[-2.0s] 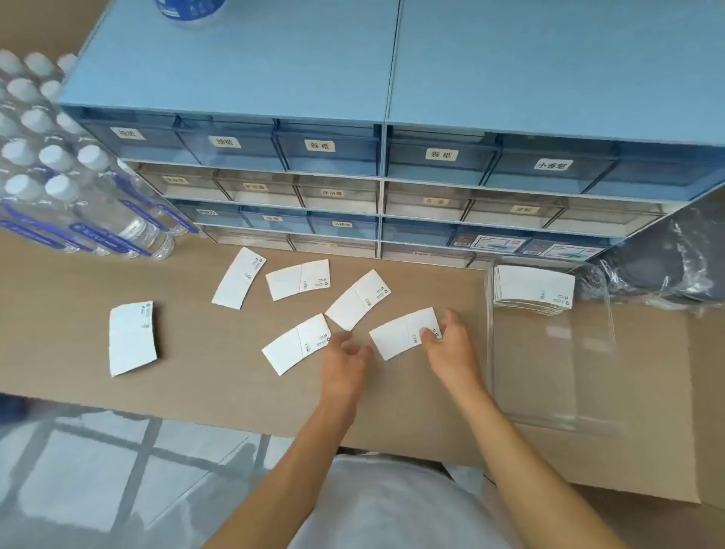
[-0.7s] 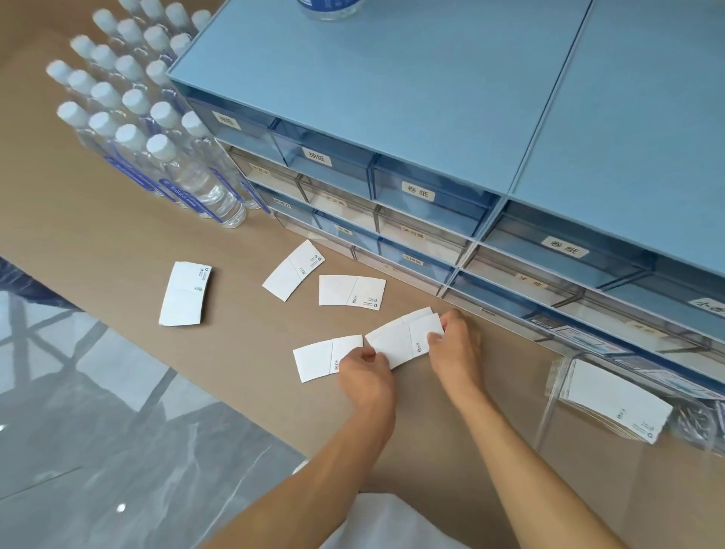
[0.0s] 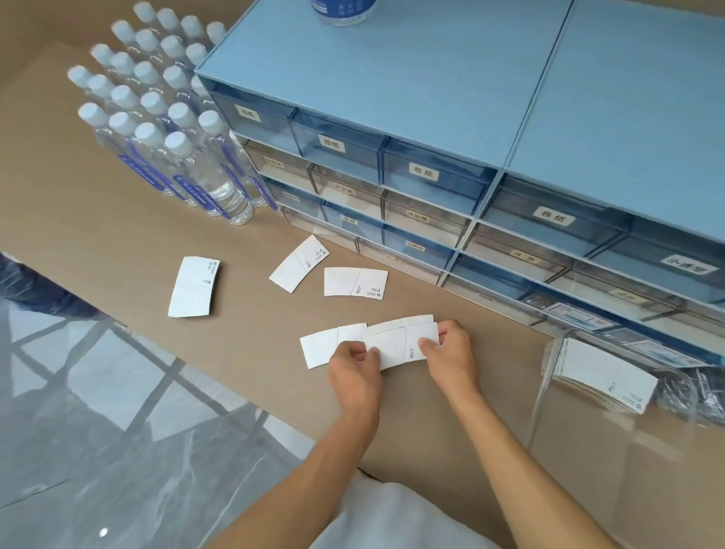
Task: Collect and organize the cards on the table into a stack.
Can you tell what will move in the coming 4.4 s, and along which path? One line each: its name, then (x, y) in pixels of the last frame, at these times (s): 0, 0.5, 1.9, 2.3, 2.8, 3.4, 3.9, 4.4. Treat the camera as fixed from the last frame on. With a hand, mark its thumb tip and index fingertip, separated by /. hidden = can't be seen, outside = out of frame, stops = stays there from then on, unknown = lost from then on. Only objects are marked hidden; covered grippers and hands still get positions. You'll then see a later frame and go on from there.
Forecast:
white curved card: (402, 345) (335, 335) (350, 291) (352, 288) (337, 290) (293, 268) (293, 265) (298, 272)
white curved card: (328, 344) (333, 319) hidden hidden hidden hidden hidden hidden
left hand: (370, 348)/(368, 349) (304, 341)/(304, 341) (322, 287)/(318, 286) (325, 285)/(323, 282) (309, 293)/(306, 291) (271, 284)/(269, 286) (273, 282)/(269, 283) (285, 286)/(277, 291)
right hand: (423, 342)/(426, 337) (354, 329)/(367, 326) (374, 297)/(372, 297) (374, 291)/(383, 288) (351, 292)/(359, 289) (303, 260)/(312, 251) (307, 255)/(316, 245) (313, 268)/(320, 265)

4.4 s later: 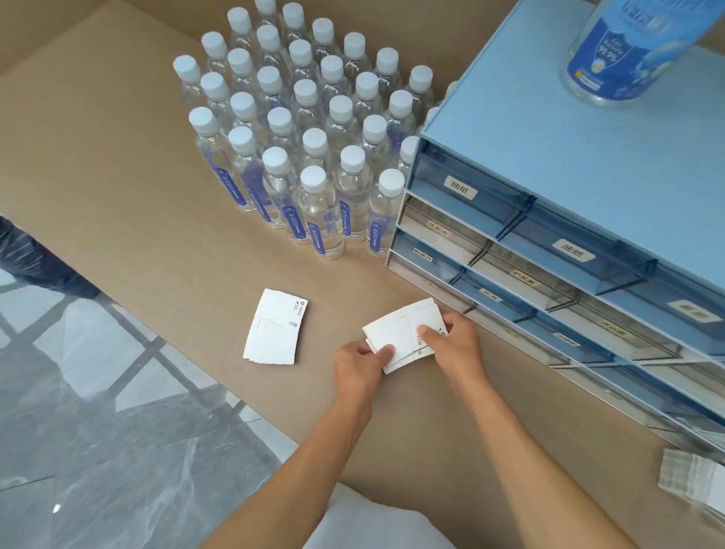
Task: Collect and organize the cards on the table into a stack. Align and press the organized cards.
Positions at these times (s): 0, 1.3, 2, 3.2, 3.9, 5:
white curved card: (406, 333) (517, 463) (510, 459) (504, 453) (471, 448) (259, 333)
left hand: (391, 347)/(383, 354) (489, 456)/(492, 446) (509, 462)/(507, 427) (473, 443)/(490, 439) (449, 448)/(441, 439) (253, 353)/(239, 372)
right hand: (422, 330)/(427, 326) (529, 483)/(536, 471) (542, 461)/(521, 453) (521, 477)/(518, 460) (491, 457)/(496, 443) (273, 322)/(284, 307)

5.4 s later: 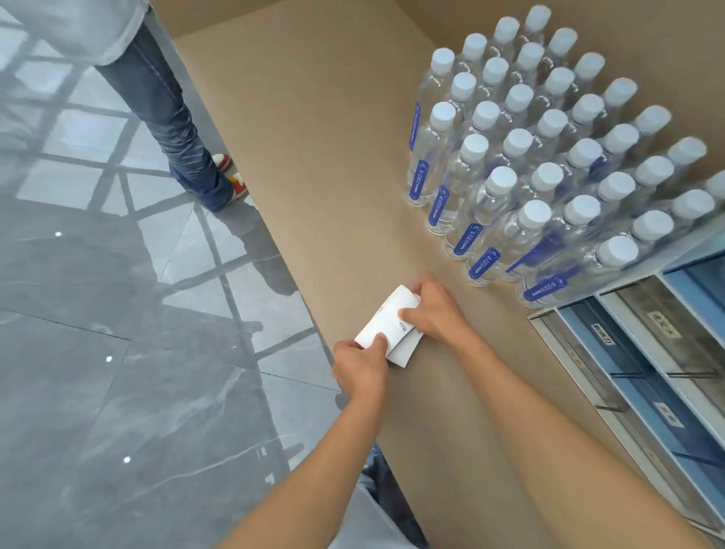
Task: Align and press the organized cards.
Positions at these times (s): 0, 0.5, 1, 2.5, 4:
white curved card: (389, 321) (395, 325) (525, 414) outside outside
stack of white cards: (403, 349) (407, 353) (526, 454) hidden hidden
left hand: (377, 335)/(367, 347) (385, 337)/(385, 343) (515, 423)/(507, 412) outside/(611, 534) outside
right hand: (403, 313)/(413, 294) (410, 323)/(413, 318) (543, 427)/(548, 415) outside outside

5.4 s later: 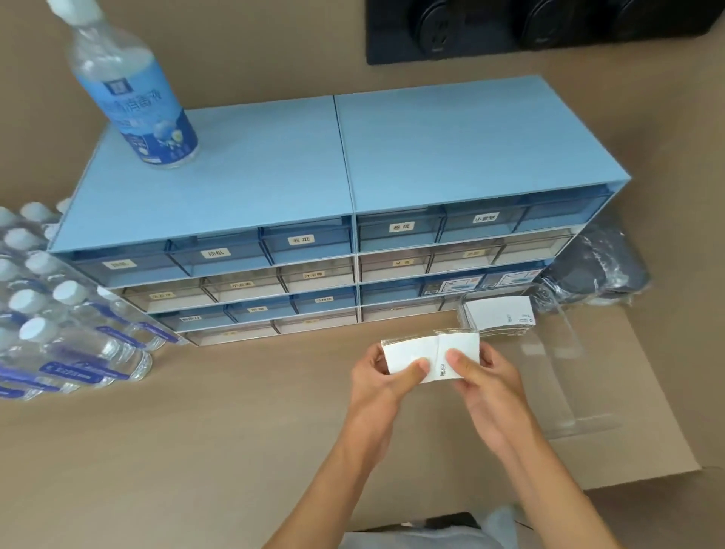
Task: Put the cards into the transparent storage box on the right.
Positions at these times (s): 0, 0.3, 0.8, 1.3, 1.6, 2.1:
white curved card: (432, 357) (521, 359) (555, 355) (522, 351) (516, 347) (511, 343)
left hand: (427, 366)/(411, 346) (518, 366)/(500, 347) (560, 363)/(543, 355) (531, 359)/(536, 371) (522, 351)/(531, 363) (513, 349)/(528, 360)
right hand: (447, 357)/(446, 340) (544, 358)/(525, 341) (563, 362)/(556, 360) (519, 354)/(521, 367) (514, 352)/(521, 366) (506, 348)/(508, 365)

